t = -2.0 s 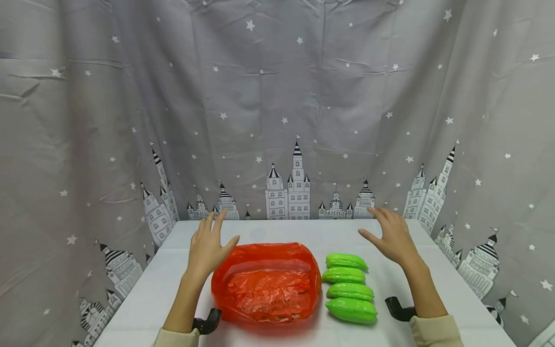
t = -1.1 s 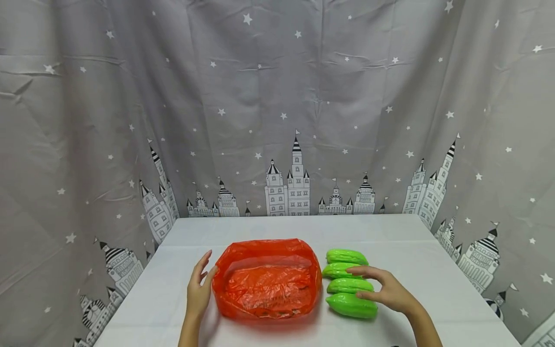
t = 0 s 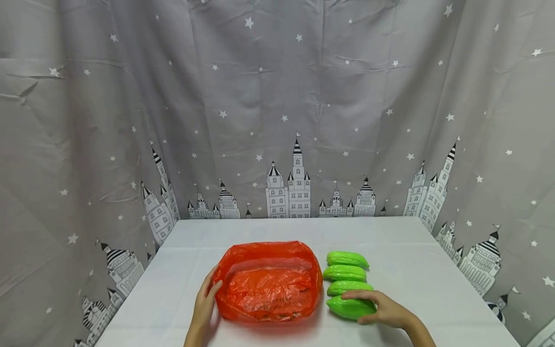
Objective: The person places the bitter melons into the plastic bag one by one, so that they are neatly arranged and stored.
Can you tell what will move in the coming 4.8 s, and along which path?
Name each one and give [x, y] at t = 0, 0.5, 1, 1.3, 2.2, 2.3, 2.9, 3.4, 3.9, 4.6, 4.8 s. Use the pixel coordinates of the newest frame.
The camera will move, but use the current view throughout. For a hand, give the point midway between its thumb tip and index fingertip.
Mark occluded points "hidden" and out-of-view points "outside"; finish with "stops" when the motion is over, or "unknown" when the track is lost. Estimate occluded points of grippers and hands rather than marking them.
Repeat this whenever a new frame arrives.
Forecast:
green bitter melon: [351, 308] [351, 312] [354, 317] [354, 317] [349, 311] [347, 308] [335, 288] [316, 272] [288, 266] [260, 265] [255, 267]
right hand: [340, 307] [338, 310] [340, 316] [340, 317] [336, 309] [334, 305] [322, 284] [304, 266] [278, 260] [249, 258] [244, 259]

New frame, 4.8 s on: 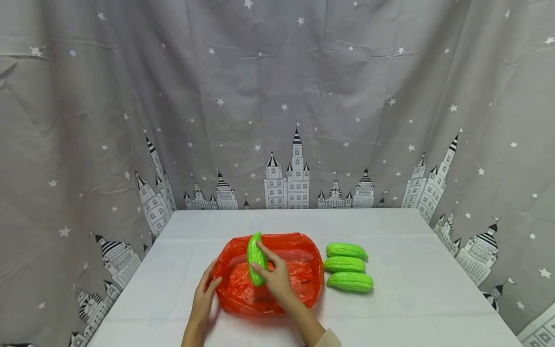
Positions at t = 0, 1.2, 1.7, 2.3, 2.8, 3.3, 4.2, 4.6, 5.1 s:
green bitter melon: [257, 260] [240, 277] stops
right hand: [245, 253] [224, 268] [223, 269] [223, 268] [224, 270] [230, 266] [296, 266] [330, 257] [341, 265]

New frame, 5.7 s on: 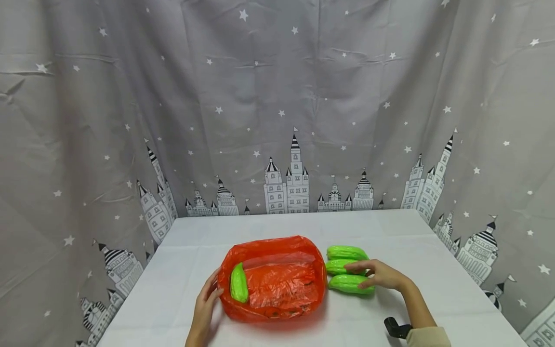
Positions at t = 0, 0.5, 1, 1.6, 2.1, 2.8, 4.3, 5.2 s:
green bitter melon: [351, 284] [352, 285] [352, 289] [350, 279] [346, 263] [301, 251] [255, 278] [255, 281]
right hand: [340, 276] [341, 283] [341, 285] [344, 278] [340, 263] [297, 252] [248, 274] [248, 277]

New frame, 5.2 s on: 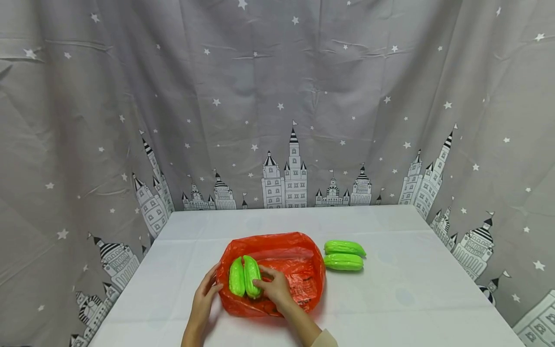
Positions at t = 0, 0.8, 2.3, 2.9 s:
right hand: [246, 272] [246, 273] [286, 249] [322, 246]

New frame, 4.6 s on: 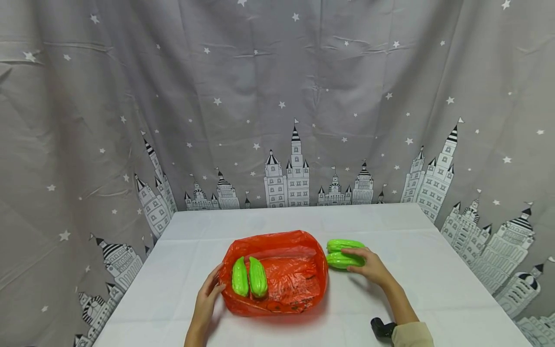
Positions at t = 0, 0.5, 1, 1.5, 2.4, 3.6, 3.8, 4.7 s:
green bitter melon: [344, 261] [345, 261] [343, 259] [343, 260] [339, 253] [305, 240] [294, 246] [277, 264]
right hand: [333, 259] [333, 259] [333, 259] [334, 261] [330, 252] [298, 239] [287, 244] [267, 259]

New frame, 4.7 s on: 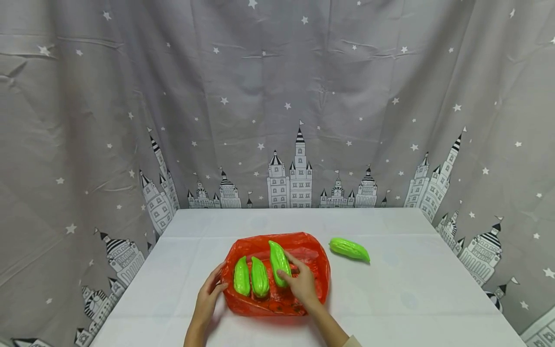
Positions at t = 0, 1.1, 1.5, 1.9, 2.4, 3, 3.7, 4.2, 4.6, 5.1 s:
green bitter melon: [280, 264] [274, 278] [274, 278] [275, 278] stops
right hand: [271, 259] [263, 271] [263, 272] [265, 273] [271, 271] [298, 259] [345, 239] [340, 248] stops

